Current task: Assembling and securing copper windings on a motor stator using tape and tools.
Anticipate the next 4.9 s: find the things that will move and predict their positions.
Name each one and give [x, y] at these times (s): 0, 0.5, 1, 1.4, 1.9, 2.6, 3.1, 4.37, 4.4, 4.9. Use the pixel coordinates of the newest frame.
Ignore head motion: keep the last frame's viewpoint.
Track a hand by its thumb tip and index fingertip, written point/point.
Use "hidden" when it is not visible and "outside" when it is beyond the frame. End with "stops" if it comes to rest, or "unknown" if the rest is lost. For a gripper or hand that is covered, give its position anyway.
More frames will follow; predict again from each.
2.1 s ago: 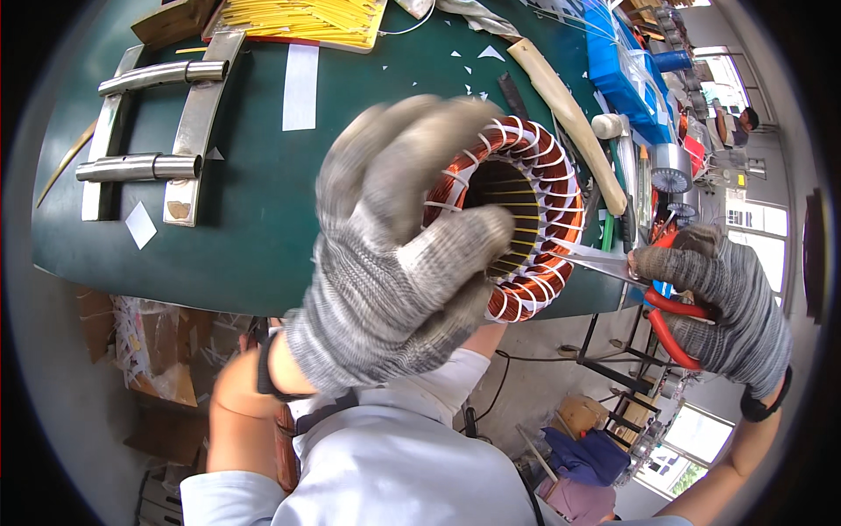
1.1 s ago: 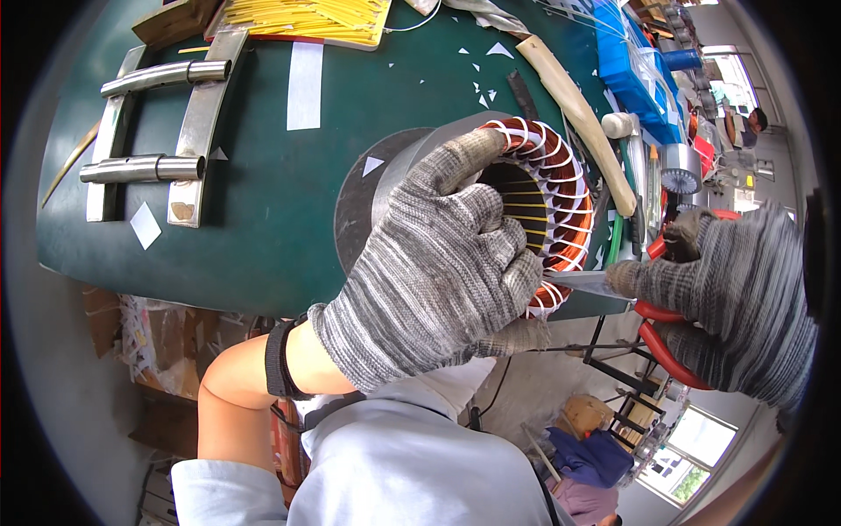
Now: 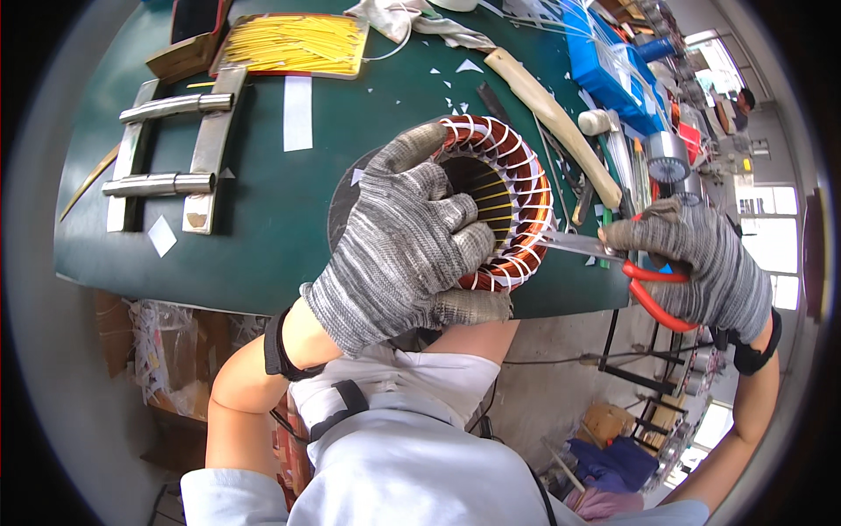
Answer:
motor stator with copper windings: [467, 201] [458, 200] [453, 198] [455, 199] [455, 204] [470, 223] stops
red-handled scissors: [623, 264] [609, 257] [616, 247] [604, 265] [621, 249] [553, 212] [553, 212] [530, 198] [532, 199] [539, 258]
left hand: [487, 288]/[472, 235] [472, 296]/[469, 259] [472, 301]/[462, 271] [468, 304]/[459, 265] [479, 290]/[469, 235] [553, 340]/[568, 277] [484, 365]/[491, 324] unknown
right hand: [646, 294]/[613, 237] [617, 270]/[588, 238] [655, 264]/[603, 226] [667, 266]/[627, 233] [600, 266]/[611, 202] [543, 272]/[538, 252] [612, 225]/[601, 216] [538, 194]/[539, 176] [547, 192]/[538, 177] [527, 247]/[528, 223]

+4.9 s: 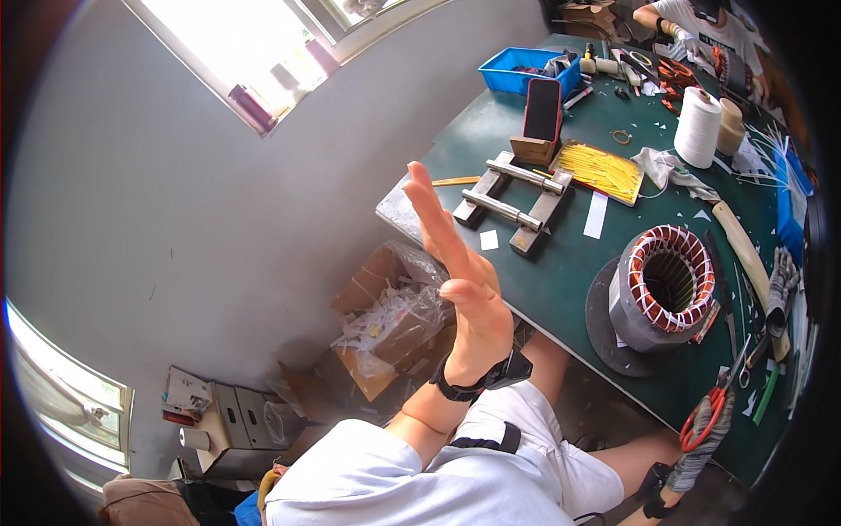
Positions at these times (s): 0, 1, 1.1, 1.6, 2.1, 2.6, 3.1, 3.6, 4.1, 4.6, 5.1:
red-handled scissors: [712, 405] [703, 413] [705, 416] [673, 415] [657, 418] [664, 413] [687, 418] [673, 411] [668, 429] [672, 423] [676, 421]
left hand: [441, 303]/[395, 179] [455, 235]/[428, 187] [463, 238]/[431, 187] [626, 302]/[696, 331] [627, 311]/[689, 341] [624, 306]/[687, 345] [542, 339]/[524, 207] [564, 291]/[481, 204] [657, 358]/[657, 274] [643, 308]/[694, 308] [623, 305]/[689, 307]
right hand: [708, 394]/[718, 374] [692, 418]/[707, 396] [693, 422]/[709, 399] [637, 434]/[690, 391] [628, 440]/[670, 394] [638, 431]/[674, 391] [666, 427]/[706, 392] [654, 431]/[690, 393] [641, 440]/[682, 408] [646, 433]/[690, 399] [655, 432]/[695, 403]

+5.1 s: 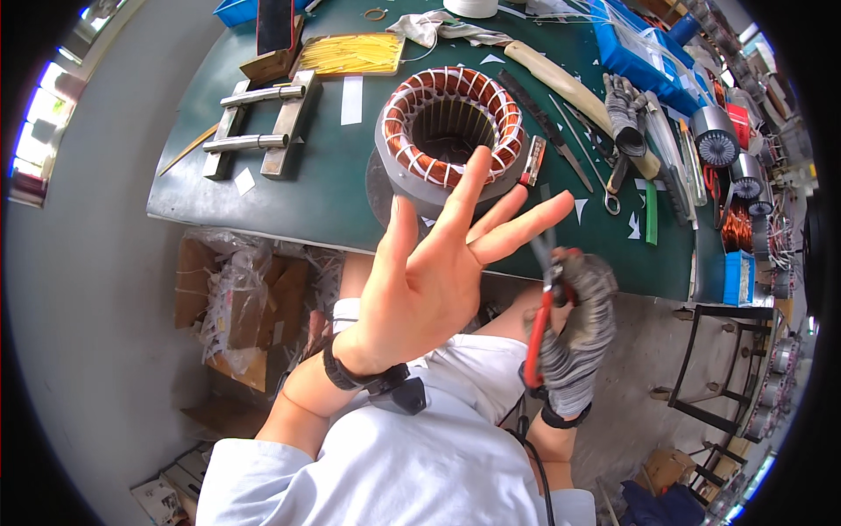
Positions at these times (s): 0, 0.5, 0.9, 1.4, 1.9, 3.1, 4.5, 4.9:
red-handled scissors: [547, 289] [553, 293] [571, 286] [558, 282] [594, 275] [689, 225] stops
left hand: [380, 188]/[495, 152] [411, 185]/[521, 178] [374, 198]/[493, 159] [405, 292]/[500, 154] [386, 203]/[519, 197] [423, 284]/[438, 284] [528, 312]/[514, 295] [557, 255]/[528, 312]
right hand: [525, 308]/[562, 259] [535, 303]/[572, 259] [539, 302]/[584, 252] [533, 297]/[574, 249] [562, 289]/[599, 244] [633, 168]/[643, 166] [549, 313]/[570, 302] [601, 315]/[622, 301]

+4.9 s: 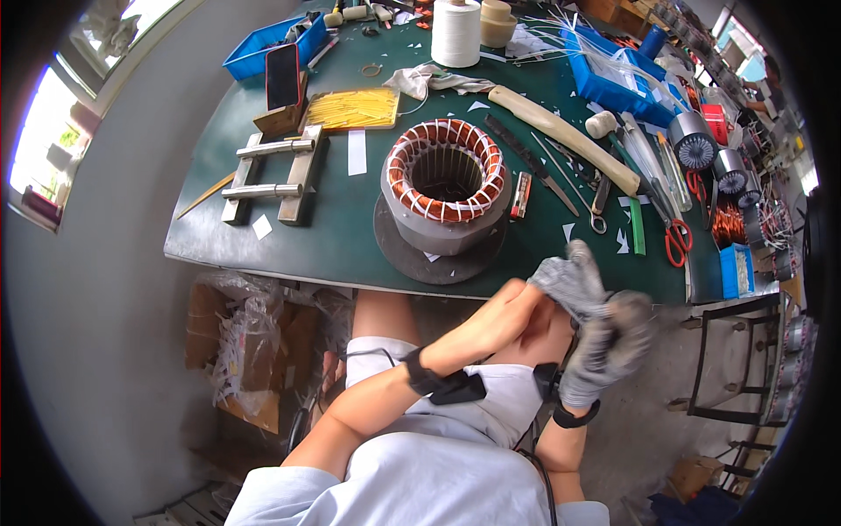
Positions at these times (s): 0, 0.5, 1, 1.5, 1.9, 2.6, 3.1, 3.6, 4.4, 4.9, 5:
motor stator with copper windings: [444, 185] [444, 185] [444, 185] [444, 185] [444, 185] [455, 187] [460, 197] [449, 204] [441, 198] [442, 188] [441, 187]
wooden stick: [566, 134] [566, 134] [566, 134] [566, 134] [566, 134] [592, 125] [574, 62] [522, 156] [533, 100] [515, 137] [526, 109]
left hand: [546, 272]/[526, 328] [483, 252]/[497, 225] [296, 164]/[358, 95] [328, 218]/[338, 181] [311, 253]/[321, 245] [416, 158]/[395, 107] [424, 192]/[413, 159] [411, 194]/[401, 162] [397, 193]/[390, 158] [411, 178]/[402, 149] [407, 167]/[399, 138]
right hand: [592, 319]/[609, 303] [438, 384]/[409, 369] [375, 405]/[345, 394] [280, 259]/[279, 228] [405, 392]/[398, 385] [597, 144]/[592, 141] [607, 118]/[614, 87] [551, 169]/[567, 136] [556, 128]/[569, 129] [538, 165]/[562, 144] [544, 136]/[566, 130]

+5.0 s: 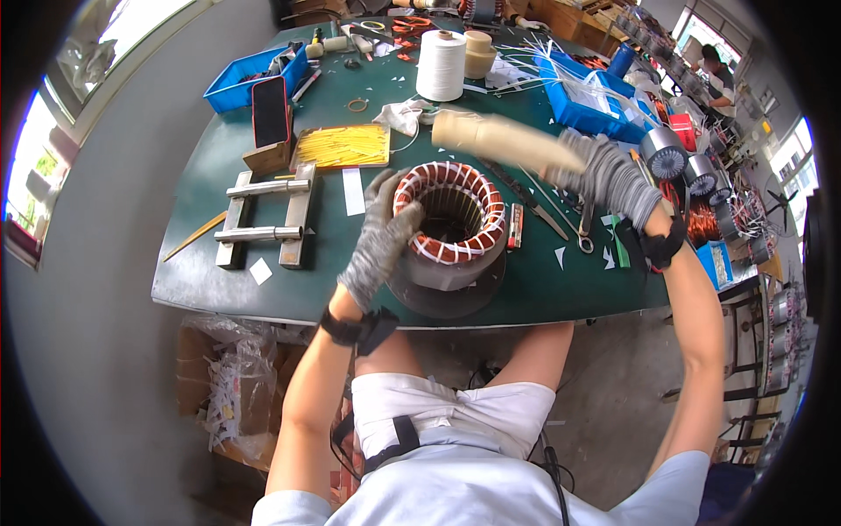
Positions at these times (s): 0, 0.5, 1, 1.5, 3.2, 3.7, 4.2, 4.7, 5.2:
motor stator with copper windings: [447, 224] [454, 218] [446, 264] [441, 261] [470, 247] [458, 240] [466, 236] [459, 243] [451, 245]
wooden stick: [528, 149] [526, 165] [534, 178] [531, 161] stops
white mallet with green handle: [592, 161] [592, 161] [592, 161] [592, 161] [519, 203] [571, 40] [513, 237] [478, 139] [508, 114]
left hand: [417, 207]/[404, 177] [423, 192]/[420, 169] [430, 220]/[420, 200] [333, 314]/[326, 297] [444, 248]/[440, 235] [439, 246]/[438, 230] [446, 247]/[441, 228] [434, 251]/[430, 235] [430, 250]/[430, 233]
right hand: [544, 173]/[558, 163] [545, 184]/[561, 168] [529, 206]/[542, 182] [627, 228]/[632, 213] [615, 175]/[592, 168] [632, 116]/[611, 105] [606, 235]/[589, 212] [601, 162]/[573, 153] [588, 101]/[571, 105]

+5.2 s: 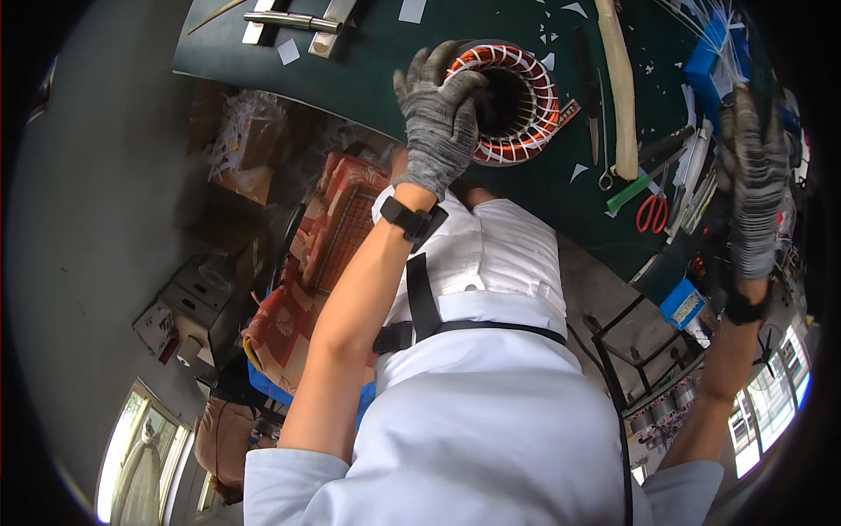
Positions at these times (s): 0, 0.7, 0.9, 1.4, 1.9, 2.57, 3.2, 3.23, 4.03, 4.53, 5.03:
motor stator with copper windings: [499, 103] [504, 103] [528, 106] [508, 110] [506, 116] [504, 123] [487, 130] [482, 131] [479, 111] [494, 103] [497, 108]
wooden stick: [622, 84] [622, 84] [622, 84] [622, 84] [622, 84] [623, 129] [558, 122] [556, 122] [561, 112] [640, 81] [599, 94]
white mallet with green handle: [640, 59] [702, 79] [559, 146] [584, 137] [680, 132] [688, 124] stops
left hand: [474, 100]/[484, 84] [481, 86]/[495, 75] [503, 85]/[519, 79] [500, 71]/[514, 56] [392, 121]/[399, 100] [509, 127]/[516, 102] [511, 159]/[525, 130] [509, 159]/[525, 131] [508, 140]/[515, 116] [517, 129]/[526, 112] [516, 146]/[536, 125]
right hand: [724, 136]/[709, 112] [692, 143]/[690, 112] [631, 213]/[643, 198] [612, 235]/[628, 200] [667, 178]/[680, 172] [617, 142]/[621, 119] [589, 120]/[577, 144] [589, 117]/[581, 139] [595, 102]/[590, 116] [617, 97]/[612, 107] [608, 109]/[609, 114]

